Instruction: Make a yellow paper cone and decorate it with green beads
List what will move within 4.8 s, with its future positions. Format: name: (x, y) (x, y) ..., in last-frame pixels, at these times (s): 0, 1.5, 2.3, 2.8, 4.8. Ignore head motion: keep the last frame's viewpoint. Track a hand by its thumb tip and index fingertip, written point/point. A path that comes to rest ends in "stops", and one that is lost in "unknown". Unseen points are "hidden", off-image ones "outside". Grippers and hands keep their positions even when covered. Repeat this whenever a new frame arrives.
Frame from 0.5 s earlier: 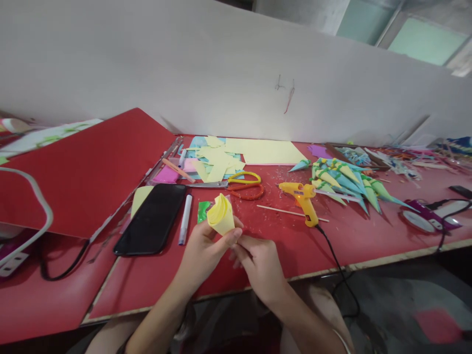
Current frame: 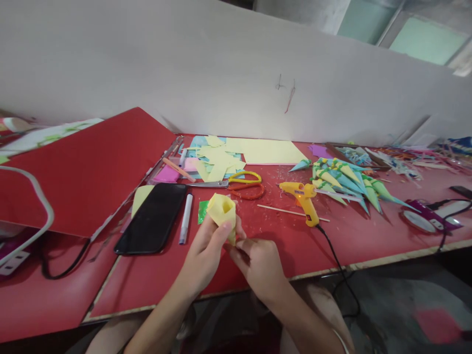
yellow paper cone: (223, 213) (249, 256) (247, 249) (245, 247) (241, 235)
left hand: (234, 219)/(239, 224) (258, 270)/(255, 250) (254, 263)/(255, 245) (256, 260)/(254, 232) (251, 247)/(254, 247)
right hand: (230, 245)/(234, 258) (252, 272)/(247, 250) (249, 257)/(252, 240) (251, 263)/(246, 238) (236, 250)/(234, 230)

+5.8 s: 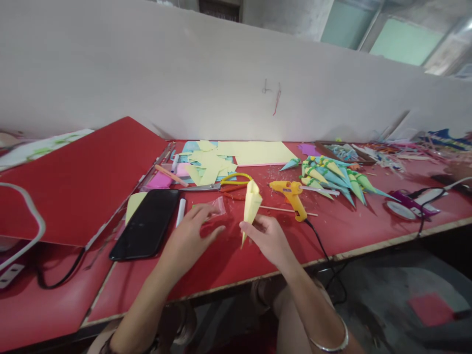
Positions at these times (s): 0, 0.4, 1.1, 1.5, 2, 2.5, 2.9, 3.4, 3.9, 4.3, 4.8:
yellow paper cone: (251, 206) (246, 210) (241, 214) stops
small clear plastic bag: (215, 207) (214, 212) (210, 215) (222, 216) (227, 226) (231, 229) (226, 214) (218, 213) (225, 222) (231, 229) (236, 234)
green clay lump: (200, 218) (202, 220) (201, 210) (203, 210) (207, 210) (213, 207) (217, 204) (212, 204) (211, 215) (212, 222) (218, 241)
left hand: (222, 225)/(220, 216) (208, 224)/(204, 207) (202, 226)/(204, 211) (212, 222)/(217, 217) (218, 226)/(223, 224) (224, 233)/(229, 225) (230, 233)/(226, 226) (220, 223)/(215, 235) (230, 233)/(227, 249) (219, 230)/(217, 241) (219, 218)/(228, 234)
right hand: (239, 224)/(243, 236) (242, 223)/(253, 241) (241, 228)/(239, 232) (236, 235)/(231, 216) (238, 237)/(230, 224) (234, 241)/(224, 225) (228, 252)/(220, 214) (210, 277)/(211, 221) (225, 260)/(220, 217) (225, 254)/(216, 234) (230, 238)/(224, 226)

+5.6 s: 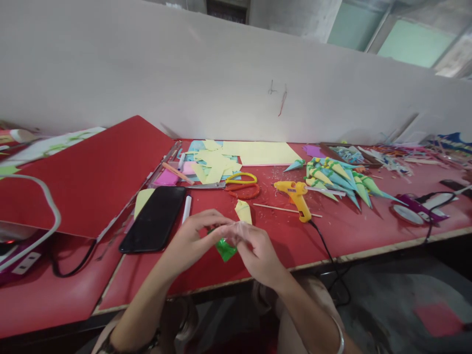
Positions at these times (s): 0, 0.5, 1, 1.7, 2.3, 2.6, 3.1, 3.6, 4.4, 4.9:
small clear plastic bag: (232, 239) (228, 242) (228, 238) (240, 229) (241, 230) (239, 231) (246, 226) (244, 229) (236, 232) (235, 235)
green clay lump: (226, 250) (220, 252) (220, 251) (224, 227) (227, 229) (226, 235) (230, 230) (228, 232) (224, 238) (222, 245)
left hand: (230, 223)/(236, 229) (231, 227)/(233, 239) (229, 219)/(225, 236) (223, 215)/(227, 229) (231, 229)/(232, 239) (233, 232)/(239, 240) (223, 224)/(232, 226) (220, 222)/(222, 227) (213, 219)/(213, 225) (216, 224)/(218, 228)
right hand: (238, 238)/(218, 234) (231, 246)/(209, 247) (227, 250)/(208, 249) (231, 244)/(218, 216) (228, 248)/(220, 218) (229, 248)/(216, 224) (237, 239)/(230, 228) (235, 237)/(223, 225) (232, 244)/(220, 223) (230, 249)/(217, 232)

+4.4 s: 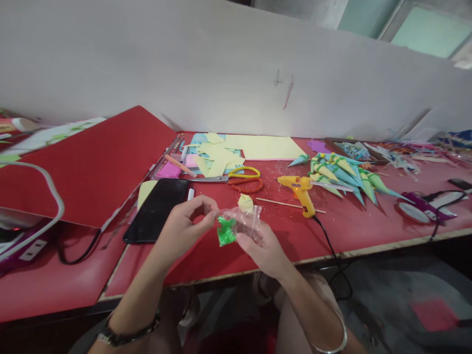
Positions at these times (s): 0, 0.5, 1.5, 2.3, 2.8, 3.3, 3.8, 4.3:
small clear plastic bag: (239, 225) (237, 228) (245, 216) (241, 212) (239, 219) (245, 219) (244, 216) (244, 216)
green clay lump: (226, 231) (225, 237) (234, 223) (224, 212) (225, 219) (236, 225) (233, 218) (235, 220)
left hand: (215, 211)/(216, 217) (219, 216)/(220, 221) (220, 198)/(228, 217) (233, 210)/(234, 201) (241, 226)/(245, 206) (239, 225)/(243, 209) (231, 213)/(229, 223) (231, 214)/(229, 226)
right hand: (235, 236)/(223, 215) (233, 241)/(219, 224) (246, 224)/(238, 215) (237, 235)/(230, 208) (234, 240)/(226, 210) (242, 230)/(234, 212) (241, 231)/(235, 205) (246, 222)/(237, 205)

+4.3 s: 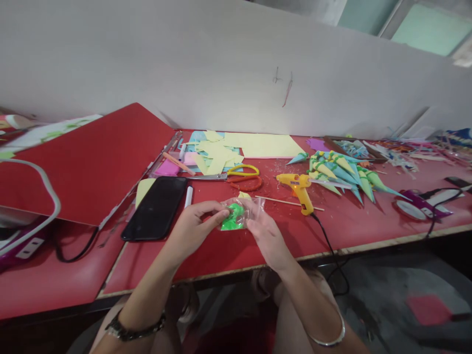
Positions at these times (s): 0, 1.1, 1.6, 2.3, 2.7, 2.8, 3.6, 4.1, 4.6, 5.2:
small clear plastic bag: (242, 213) (248, 214) (239, 229) (238, 201) (225, 195) (219, 196) (247, 209) (240, 209) (241, 207) (235, 221)
green clay lump: (233, 217) (242, 223) (235, 237) (231, 198) (218, 192) (216, 188) (244, 203) (240, 212) (241, 206) (232, 222)
left hand: (229, 211)/(227, 223) (225, 206)/(225, 226) (235, 215)/(236, 223) (240, 223)/(239, 214) (224, 208)/(226, 207) (222, 206)/(223, 206) (250, 216)/(247, 220) (238, 205)/(239, 204) (240, 206)/(240, 208) (239, 210)/(236, 218)
right hand: (244, 220)/(235, 202) (255, 214)/(240, 210) (238, 222)/(228, 230) (239, 242)/(235, 196) (232, 238)/(225, 204) (235, 229)/(228, 212) (251, 211)/(249, 210) (244, 208)/(245, 211) (244, 201)/(243, 202) (238, 221)/(240, 222)

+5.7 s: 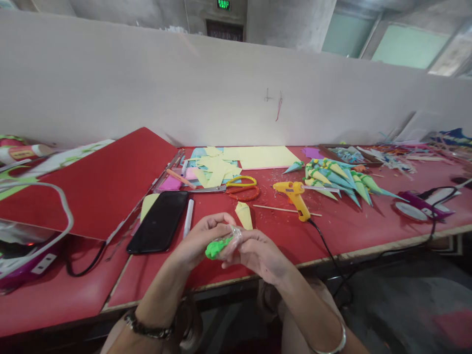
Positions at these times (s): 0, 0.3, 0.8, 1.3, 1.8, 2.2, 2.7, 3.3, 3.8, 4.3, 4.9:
small clear plastic bag: (225, 244) (219, 258) (215, 265) (225, 242) (230, 232) (240, 221) (254, 219) (242, 223) (232, 226) (248, 223) (243, 226)
green clay lump: (217, 248) (214, 264) (203, 268) (209, 235) (207, 235) (217, 218) (222, 224) (210, 213) (206, 212) (212, 211) (218, 211)
left hand: (236, 228)/(231, 230) (235, 234)/(222, 240) (241, 227)/(228, 236) (213, 210)/(223, 228) (209, 206)/(209, 225) (227, 217)/(231, 224) (225, 217)/(225, 220) (214, 214)/(223, 203) (206, 202)/(214, 189) (237, 228)/(248, 208) (215, 215)/(230, 201)
right hand: (235, 250)/(231, 253) (229, 251)/(224, 262) (232, 267)/(209, 281) (264, 221)/(210, 237) (258, 225)/(216, 225) (269, 214)/(224, 213) (247, 226)/(249, 214) (239, 223)/(229, 221) (238, 228)/(222, 226) (240, 225)/(239, 222) (241, 224)/(239, 225)

